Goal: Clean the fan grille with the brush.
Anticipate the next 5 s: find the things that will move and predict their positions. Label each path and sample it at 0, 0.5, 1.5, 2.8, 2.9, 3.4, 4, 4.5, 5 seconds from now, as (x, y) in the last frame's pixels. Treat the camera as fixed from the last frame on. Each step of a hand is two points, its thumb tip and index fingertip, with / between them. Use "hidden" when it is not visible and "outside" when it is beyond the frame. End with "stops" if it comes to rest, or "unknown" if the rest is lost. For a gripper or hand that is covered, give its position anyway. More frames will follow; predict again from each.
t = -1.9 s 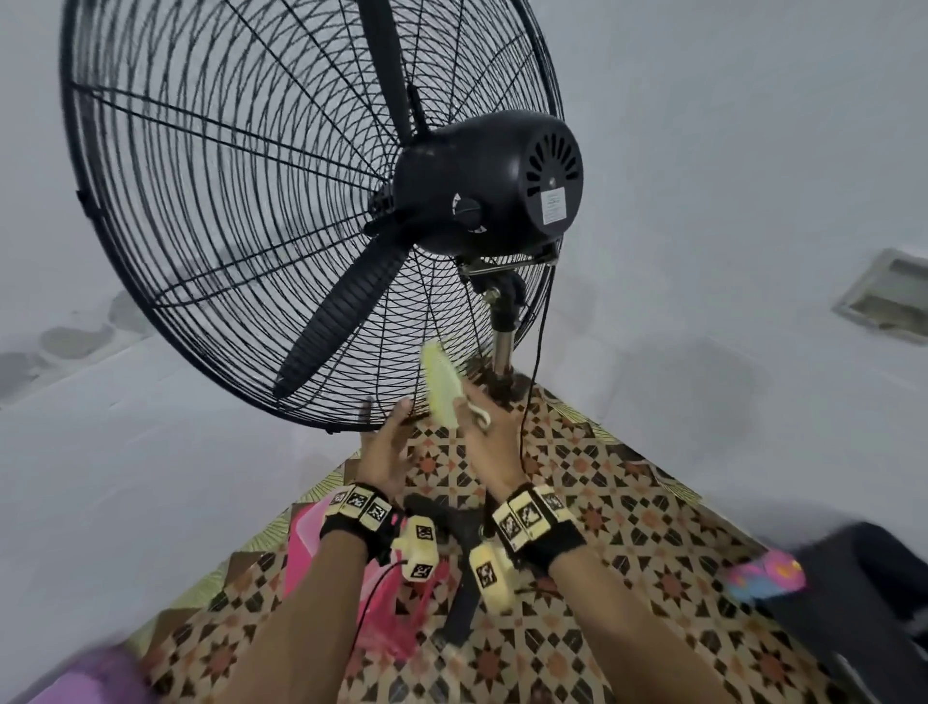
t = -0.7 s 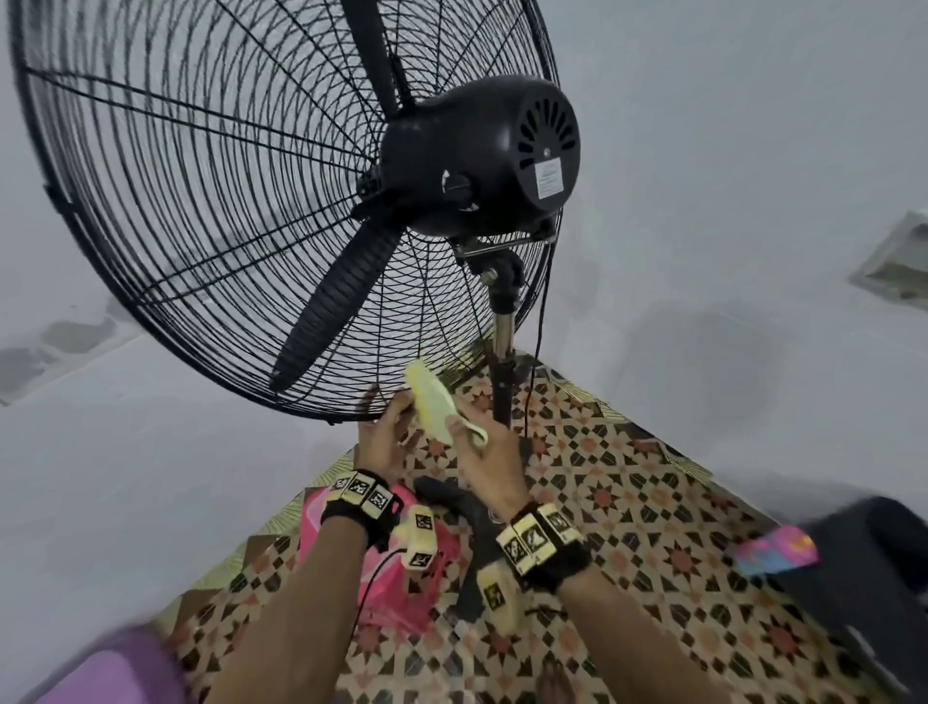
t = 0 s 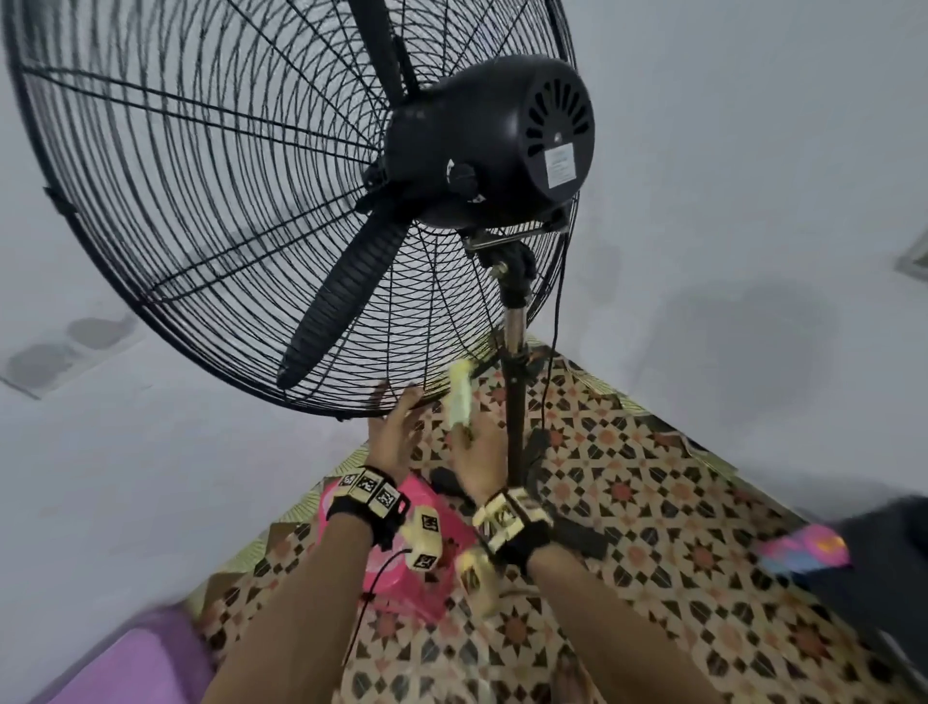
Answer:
yellow-green hand brush: (460, 393) (466, 401) (442, 407) (423, 83) (442, 87) (444, 269) (466, 281) (470, 256) (468, 286)
black pedestal fan: (406, 174) (404, 175) (402, 177) (402, 173) (410, 167) (449, 144) (486, 123) (485, 124) (478, 122)
left hand: (424, 391)/(409, 391) (424, 395)/(422, 394) (422, 396)/(412, 391) (453, 371)/(449, 370) (451, 361)/(450, 351) unknown
right hand: (457, 422)/(452, 407) (471, 425)/(469, 406) (450, 432)/(446, 424) (452, 93)/(482, 104) (477, 106)/(507, 104) (453, 310)/(462, 297) (446, 318)/(462, 313) (455, 289)/(462, 296) (450, 319)/(462, 318)

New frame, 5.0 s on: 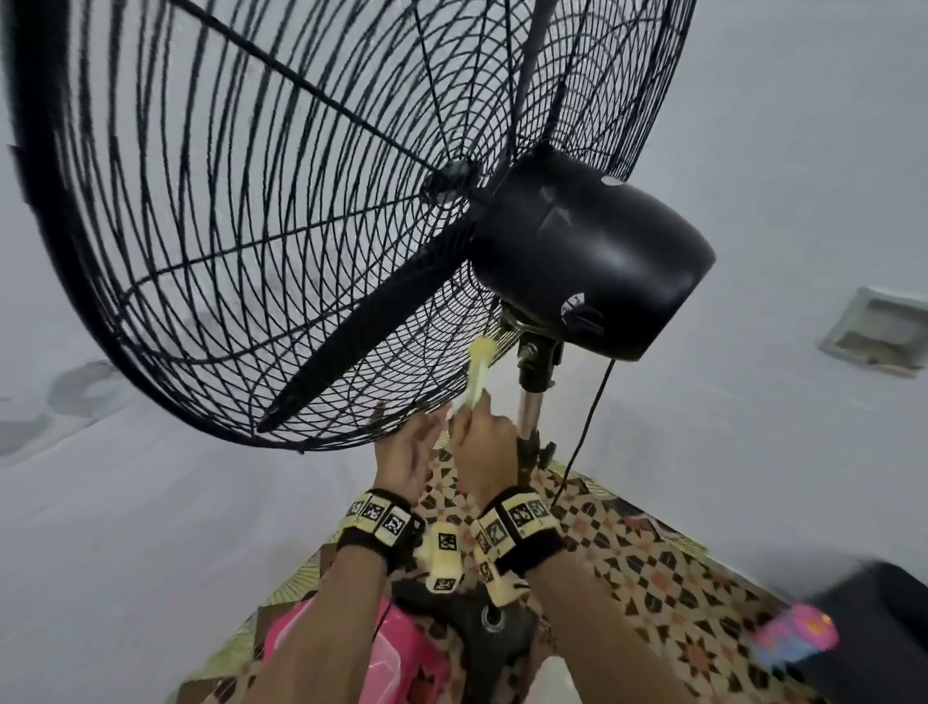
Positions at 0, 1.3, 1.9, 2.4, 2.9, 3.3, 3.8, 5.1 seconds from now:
yellow-green hand brush: (478, 370) (487, 397) (476, 421) (467, 420) (473, 414) (479, 411) (621, 183) (638, 183)
black pedestal fan: (484, 218) (475, 220) (474, 219) (470, 216) (469, 218) (470, 217) (502, 213) (631, 173)
left hand: (430, 416)/(438, 421) (438, 422)/(436, 429) (440, 416)/(433, 423) (439, 420)/(431, 417) (439, 421)/(434, 426) (432, 423)/(429, 417) (450, 386)/(445, 377) (614, 146)/(600, 178)
right hand: (461, 406)/(471, 404) (478, 427)/(481, 430) (466, 443)/(469, 445) (459, 439)/(458, 440) (467, 433)/(470, 431) (477, 430)/(482, 442) (649, 211)/(638, 234) (698, 374)/(667, 396)

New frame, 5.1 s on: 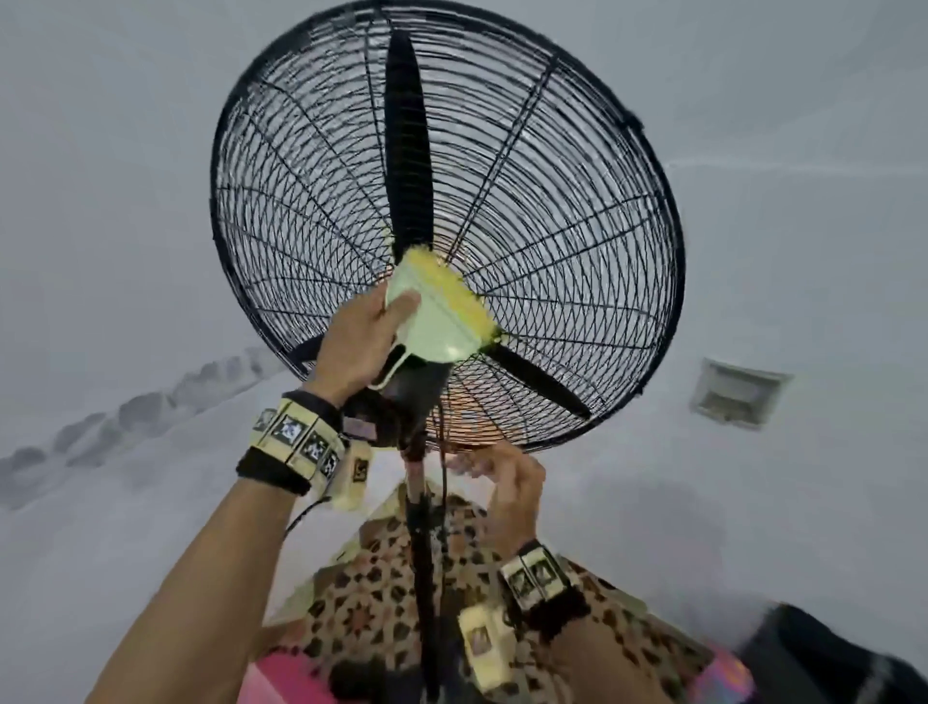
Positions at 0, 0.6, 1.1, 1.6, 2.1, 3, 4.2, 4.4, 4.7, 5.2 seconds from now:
yellow-green hand brush: (438, 311) (425, 321) (476, 370) (448, 408) (448, 402) (466, 402) (450, 406) (468, 403) (450, 404) (476, 408)
black pedestal fan: (432, 305) (431, 315) (400, 304) (400, 309) (390, 307) (394, 310) (413, 306) (414, 304) (410, 304) (420, 306)
left hand: (412, 291)/(417, 306) (395, 308)/(418, 346) (466, 381)/(458, 383) (450, 440)/(440, 418) (450, 426)/(432, 404) (469, 424)/(448, 406) (455, 430)/(439, 411) (473, 425)/(456, 400) (457, 421)/(438, 398) (480, 436)/(466, 408)
right hand: (500, 443)/(476, 462) (546, 438)/(596, 421) (550, 430)/(598, 414) (548, 429)/(590, 407) (548, 416)/(600, 393) (545, 417)/(571, 392) (540, 422)/(602, 404) (543, 418)/(604, 405) (545, 417)/(594, 399) (550, 421)/(604, 398)

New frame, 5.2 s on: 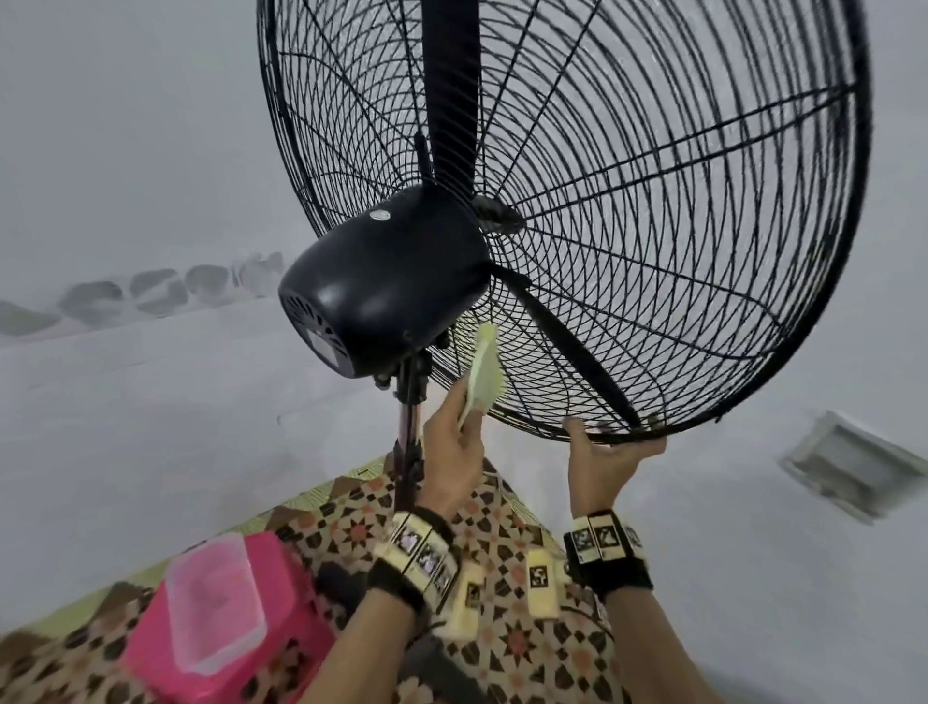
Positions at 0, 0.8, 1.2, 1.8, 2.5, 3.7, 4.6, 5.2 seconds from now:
yellow-green hand brush: (484, 370) (462, 378) (499, 395) (456, 374) (473, 401) (500, 422) (465, 413) (455, 407)
left hand: (478, 403)/(474, 366) (464, 406)/(450, 381) (484, 427)/(480, 395) (461, 403)/(448, 380) (473, 432)/(463, 395) (489, 456)/(479, 420) (467, 435)/(454, 411) (452, 433)/(450, 428)
right hand: (573, 415)/(652, 412) (547, 425)/(630, 414) (531, 413)/(611, 412) (540, 425)/(611, 431) (539, 436)/(598, 432) (543, 440)/(598, 437) (561, 456)/(576, 447) (564, 445)/(590, 441)

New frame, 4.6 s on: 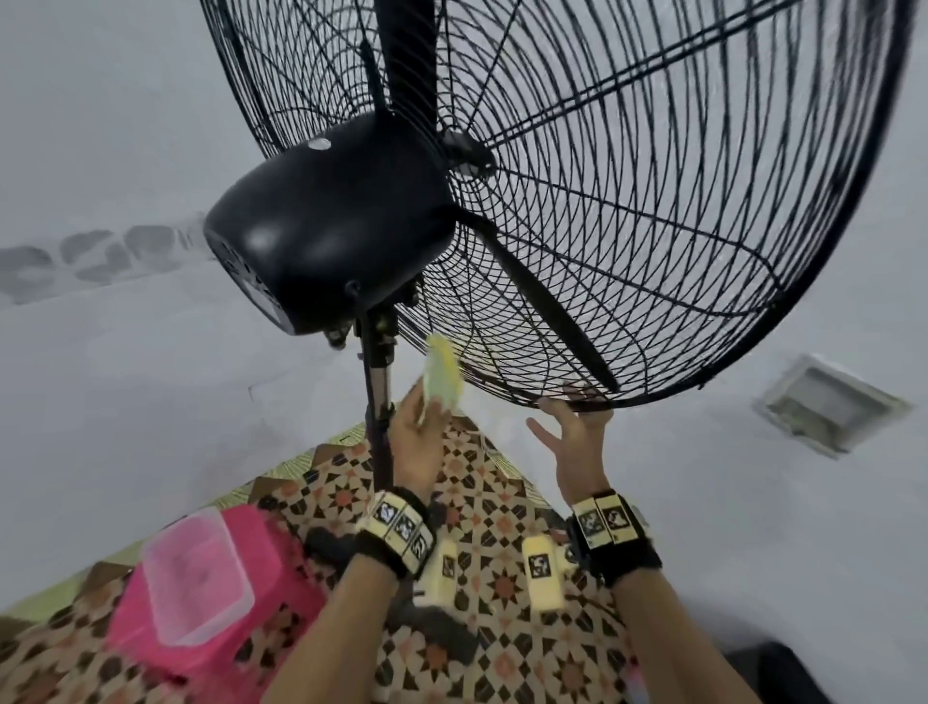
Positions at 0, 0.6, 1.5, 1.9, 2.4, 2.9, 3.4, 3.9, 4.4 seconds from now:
yellow-green hand brush: (441, 373) (431, 367) (438, 375) (442, 388) (460, 397) (502, 427) (491, 422) (472, 401) (457, 319)
left hand: (443, 396)/(429, 372) (428, 395)/(427, 389) (440, 406)/(441, 404) (453, 408)/(441, 411) (477, 424)/(473, 421) (512, 447)/(515, 446) (493, 443)/(498, 445) (461, 424)/(447, 394) (428, 341)/(416, 295)
right hand: (542, 412)/(557, 402) (545, 401)/(572, 395) (541, 408)/(566, 398) (543, 413)/(563, 399) (547, 419)/(569, 400) (551, 415)/(562, 403) (550, 414)/(566, 402) (562, 394)/(619, 388) (581, 374)/(679, 354)

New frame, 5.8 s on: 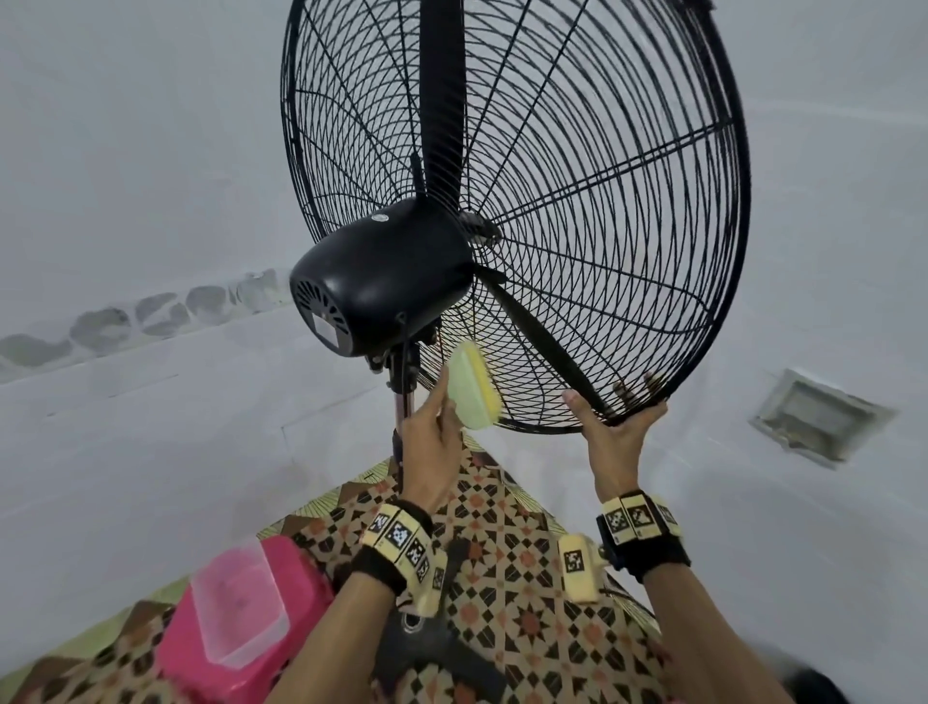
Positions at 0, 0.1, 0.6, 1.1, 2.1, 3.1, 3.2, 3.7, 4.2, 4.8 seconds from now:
yellow-green hand brush: (473, 386) (458, 362) (477, 402) (466, 430) (453, 433) (451, 511) (453, 511) (433, 486) (438, 505) (457, 497)
black pedestal fan: (451, 241) (452, 242) (462, 249) (490, 277) (508, 291) stops
left hand: (450, 402)/(441, 364) (445, 392)/(432, 354) (458, 416)/(450, 377) (449, 439)/(447, 395) (433, 444)/(437, 405) (434, 534)/(432, 486) (440, 538)/(435, 493) (430, 497)/(430, 487) (431, 517)/(424, 505) (447, 505)/(442, 494)
right hand: (565, 393)/(649, 378) (563, 393)/(650, 382) (562, 403)/(648, 397) (549, 440)/(638, 448) (534, 473)/(628, 525) (534, 470)/(629, 514) (534, 468)/(627, 518) (535, 470)/(628, 514) (535, 472)/(628, 524) (534, 470)/(628, 510)

